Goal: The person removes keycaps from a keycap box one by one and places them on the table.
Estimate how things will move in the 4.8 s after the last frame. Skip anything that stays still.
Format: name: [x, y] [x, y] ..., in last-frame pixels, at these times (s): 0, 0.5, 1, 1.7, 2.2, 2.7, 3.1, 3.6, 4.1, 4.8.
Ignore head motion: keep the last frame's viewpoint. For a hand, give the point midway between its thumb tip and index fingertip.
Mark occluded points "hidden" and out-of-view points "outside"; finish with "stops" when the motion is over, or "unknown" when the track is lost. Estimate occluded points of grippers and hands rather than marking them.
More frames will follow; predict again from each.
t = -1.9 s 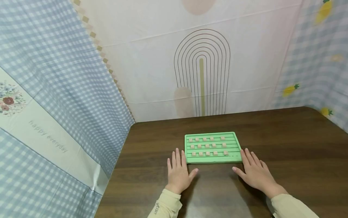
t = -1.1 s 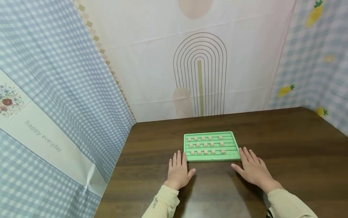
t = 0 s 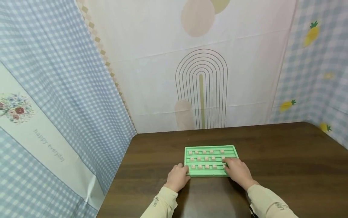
pale pink keycap: [224, 165] [224, 166] [238, 162] [254, 167] stops
pale pink keycap: [215, 166] [215, 166] [215, 166] [215, 166] [215, 166] [215, 166] [214, 166] [214, 165] [227, 158] [261, 169]
right hand: [224, 165] [224, 166] [238, 161] [253, 167] [251, 163] [222, 161] [213, 165] [214, 165] [228, 159] [260, 168]

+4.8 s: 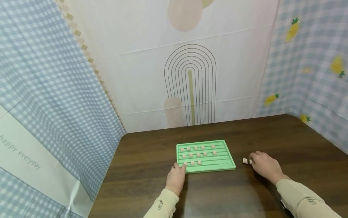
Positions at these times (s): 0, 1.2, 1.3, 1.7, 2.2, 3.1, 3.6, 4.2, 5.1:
pale pink keycap: [200, 162] [200, 162] [200, 162] [200, 162] [199, 162] [201, 156] [234, 150] [256, 160] [256, 162]
right hand: [251, 161] [237, 156] [231, 155] [209, 158] [199, 161] [202, 155] [233, 149] [257, 160] [254, 157]

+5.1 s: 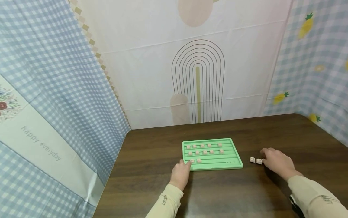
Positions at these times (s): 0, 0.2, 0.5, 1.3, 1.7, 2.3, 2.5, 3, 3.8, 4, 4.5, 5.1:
pale pink keycap: [199, 160] [199, 160] [199, 160] [199, 160] [199, 160] [200, 159] [207, 154] [240, 149] [247, 158] stops
right hand: [262, 157] [253, 151] [233, 150] [199, 160] [199, 160] [201, 158] [208, 155] [239, 149] [247, 157] [246, 158] [236, 152] [206, 157]

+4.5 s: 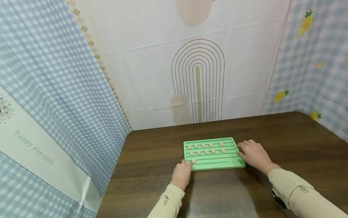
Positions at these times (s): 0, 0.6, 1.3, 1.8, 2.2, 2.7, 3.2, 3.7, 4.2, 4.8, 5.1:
pale pink keycap: [194, 161] [194, 161] [193, 161] [193, 161] [196, 155] [225, 145] [274, 159] stops
right hand: [237, 151] [208, 157] [193, 160] [193, 159] [196, 156] [224, 145] [275, 159] [273, 160] [260, 149] [224, 150] [222, 151]

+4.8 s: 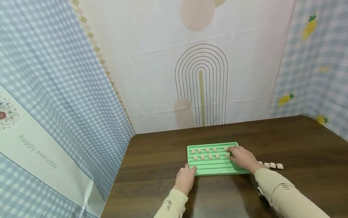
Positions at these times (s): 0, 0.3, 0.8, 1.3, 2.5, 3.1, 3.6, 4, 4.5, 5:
pale pink keycap: [228, 156] [227, 156] [227, 155] [235, 151] [254, 156] stops
right hand: [228, 155] [226, 155] [226, 155] [235, 150] [254, 155] [235, 154] [217, 155] [216, 156] [216, 156] [217, 153]

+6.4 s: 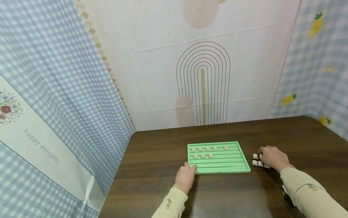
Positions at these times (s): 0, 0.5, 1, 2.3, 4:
pale pink keycap: [210, 156] [210, 156] [210, 156] [217, 151] hidden
right hand: [261, 155] [256, 151] [222, 153] [218, 151] [263, 151]

